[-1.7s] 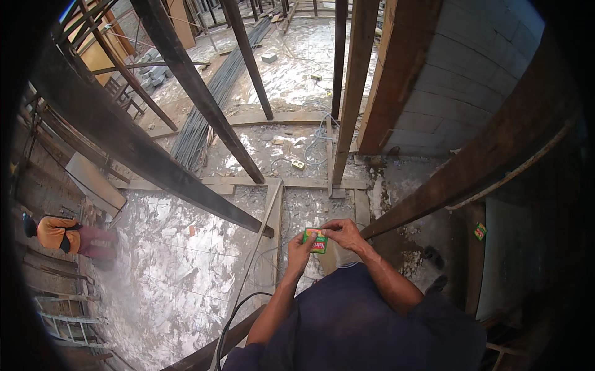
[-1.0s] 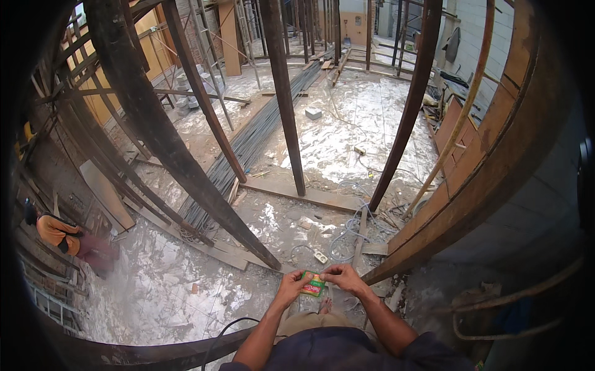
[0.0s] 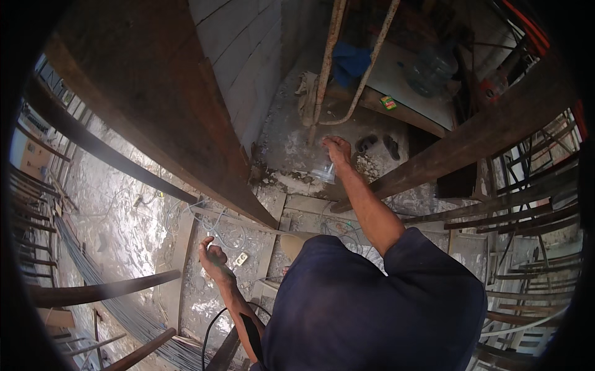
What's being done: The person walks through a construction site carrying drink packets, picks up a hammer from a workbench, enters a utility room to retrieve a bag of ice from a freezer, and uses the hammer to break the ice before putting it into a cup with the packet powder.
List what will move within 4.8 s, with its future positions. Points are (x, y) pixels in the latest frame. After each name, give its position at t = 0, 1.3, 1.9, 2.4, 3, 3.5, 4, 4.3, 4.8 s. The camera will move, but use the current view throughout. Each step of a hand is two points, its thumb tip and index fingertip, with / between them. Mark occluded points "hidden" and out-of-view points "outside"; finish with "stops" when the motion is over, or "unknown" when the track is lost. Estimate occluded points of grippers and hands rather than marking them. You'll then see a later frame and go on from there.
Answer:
green drink powder packet: hidden hidden (174, 358) (176, 304) (103, 263) (94, 248) (69, 226) (55, 209) (53, 212)
green drink powder packet: (389, 102) (376, 142) (256, 241) (130, 262) (93, 222) (82, 225) (73, 168) (58, 144) (48, 193)
clear plastic cup: (324, 171) (361, 162) (266, 217) (153, 278) (97, 249) (91, 245) (66, 224) (52, 209) (51, 214)
left hand: (199, 246)/(209, 238) (223, 216)/(219, 220) (140, 356)/(137, 354) (151, 286)/(150, 287) (90, 253)/(100, 249) (86, 248)/(94, 247) (62, 223)/(69, 225) (50, 207)/(55, 210) (49, 214)/(53, 214)
right hand: (324, 140)/(324, 141) (369, 145)/(373, 149) (258, 243)/(259, 236) (129, 270)/(132, 268) (90, 221)/(93, 222) (81, 223)/(84, 225) (70, 167)/(72, 168) (54, 146)/(56, 146) (46, 191)/(48, 193)

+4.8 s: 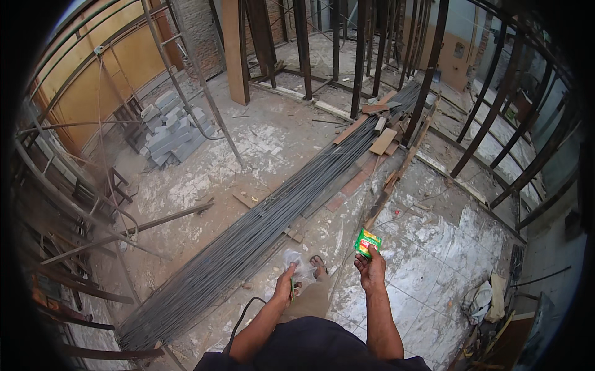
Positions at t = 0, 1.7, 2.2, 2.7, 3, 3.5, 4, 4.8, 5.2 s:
green drink powder packet: (292, 290) (234, 109) (259, 110) (319, 201) (396, 249) (470, 322) (487, 343) hidden hidden
clear plastic cup: (296, 264) (209, 111) (238, 101) (287, 202) (372, 267) (462, 346) (486, 356) (470, 330) (461, 331)
left hand: (294, 263)/(300, 265) (210, 105)/(216, 115) (244, 98)/(237, 110) (296, 209)/(294, 230) (388, 274)/(382, 291) (469, 344)/(471, 347) (489, 353)/(493, 350) (468, 339)/(469, 332) (459, 339)/(461, 331)

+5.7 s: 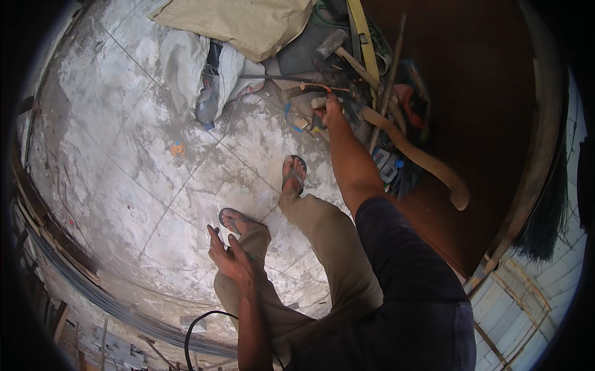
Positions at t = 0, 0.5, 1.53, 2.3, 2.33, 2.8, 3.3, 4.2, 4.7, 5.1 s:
green drink powder packet: hidden (257, 255) (268, 266) (218, 307) (214, 311) (206, 330) hidden outside outside outside
clear plastic cup: (215, 223) (228, 217) (242, 227) (201, 266) (203, 269) hidden hidden outside outside outside
ball-peen hammer with orange and black handle: (327, 88) (327, 88) (348, 104) (380, 304) (376, 311) (331, 354) (294, 369) (254, 355) (272, 367) outside
short pale wooden tool handle: (321, 103) (331, 110) (323, 113) (323, 113) (323, 113) hidden hidden hidden hidden hidden
left hand: (231, 237)/(209, 226) (235, 233)/(217, 222) (249, 240)/(231, 230) (202, 283)/(185, 259) (201, 288)/(186, 263) outside/(205, 296) unknown
right hand: (327, 92)/(320, 96) (326, 103)/(337, 110) (352, 102)/(348, 106) (354, 284)/(346, 281) (349, 296)/(342, 291) (318, 346)/(314, 342) (288, 362)/(286, 362) (258, 352)/(250, 349) (271, 365)/(267, 363) outside

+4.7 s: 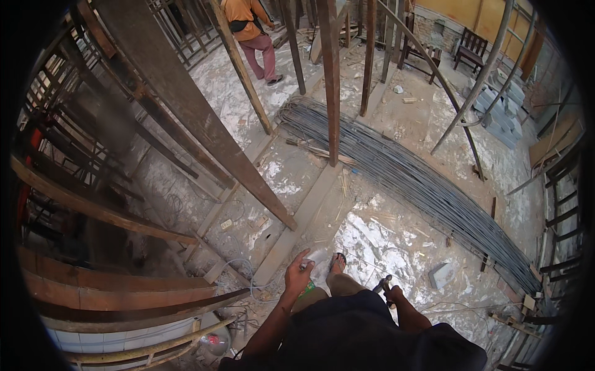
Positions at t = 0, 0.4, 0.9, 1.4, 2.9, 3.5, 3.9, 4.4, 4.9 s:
green drink powder packet: (308, 288) (303, 198) (271, 153) (231, 126) (168, 71) (177, 48) (190, 35) (196, 26) (197, 21)
clear plastic cup: (315, 259) (306, 164) (258, 135) (216, 126) (171, 66) (180, 45) (195, 31) (200, 24) (198, 20)
ball-peen hammer with orange and black handle: (387, 290) (355, 180) (278, 104) (217, 112) (223, 85) (213, 56) (215, 42) (218, 30) (207, 24)
left hand: (312, 264)/(308, 250) (304, 169)/(298, 159) (260, 139)/(252, 136) (218, 125)/(212, 130) (170, 67)/(169, 68) (179, 45)/(179, 46) (193, 32)/(194, 32) (198, 24)/(199, 24) (197, 20)/(197, 21)
right hand: (386, 291)/(390, 294) (359, 192)/(359, 188) (285, 108)/(285, 109) (219, 114)/(221, 116) (223, 83)/(227, 84) (211, 57)/(214, 58) (216, 51)/(219, 52) (217, 30)/(218, 30) (206, 24)/(207, 25)

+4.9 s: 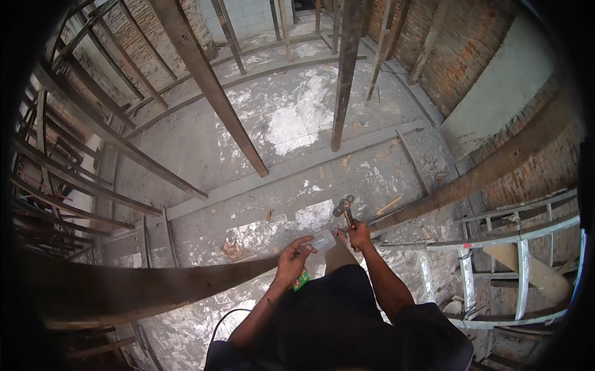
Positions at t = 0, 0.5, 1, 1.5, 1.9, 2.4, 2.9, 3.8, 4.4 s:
green drink powder packet: (301, 280) (287, 194) (260, 94) (265, 28) (283, 19) (296, 5) (295, 3) outside outside
clear plastic cup: (320, 243) (285, 167) (262, 81) (270, 20) (292, 14) (304, 3) (298, 2) outside outside
ball-peen hammer with orange and black handle: (349, 217) (303, 155) (301, 76) (307, 46) (308, 22) (316, 15) (302, 5) (314, 0) outside
left hand: (310, 244)/(312, 235) (276, 169)/(274, 166) (257, 80)/(257, 81) (262, 21)/(264, 22) (286, 13)/(289, 14) (298, 2)/(300, 3) (293, 1)/(294, 3) outside outside
right hand: (348, 224)/(349, 224) (308, 162)/(308, 163) (301, 84)/(302, 85) (306, 49)/(309, 50) (307, 26)/(307, 28) (313, 18)/(313, 20) (302, 7)/(301, 8) (313, 2)/(313, 3) outside

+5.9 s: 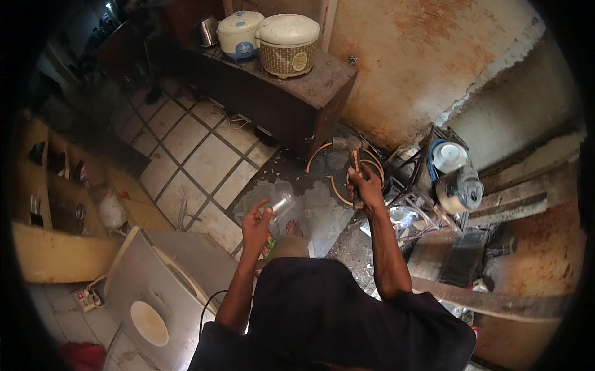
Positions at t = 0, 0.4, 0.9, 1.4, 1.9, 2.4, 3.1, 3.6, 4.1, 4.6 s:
green drink powder packet: (268, 246) (269, 154) (293, 102) (296, 89) (295, 92) (285, 85) (304, 62) (314, 3) outside outside
clear plastic cup: (278, 204) (275, 123) (299, 84) (305, 75) (309, 88) (316, 89) (311, 64) stops
ball-peen hammer with orange and black handle: (354, 164) (338, 81) (332, 67) (331, 61) (329, 52) stops
left hand: (270, 210)/(268, 201) (271, 124)/(268, 118) (297, 83)/(293, 76) (305, 77)/(302, 64) (307, 80)/(308, 68) (277, 59)/(280, 64) (304, 52)/(302, 51) outside outside outside
right hand: (349, 173)/(356, 165) (333, 88)/(343, 87) (331, 77)/(336, 74) (333, 79)/(338, 67) (310, 97)/(306, 82) (314, 94)/(322, 82) (312, 61)/(311, 62) (368, 8)/(342, 7) (342, 27)/(327, 36) (326, 29)/(316, 35)

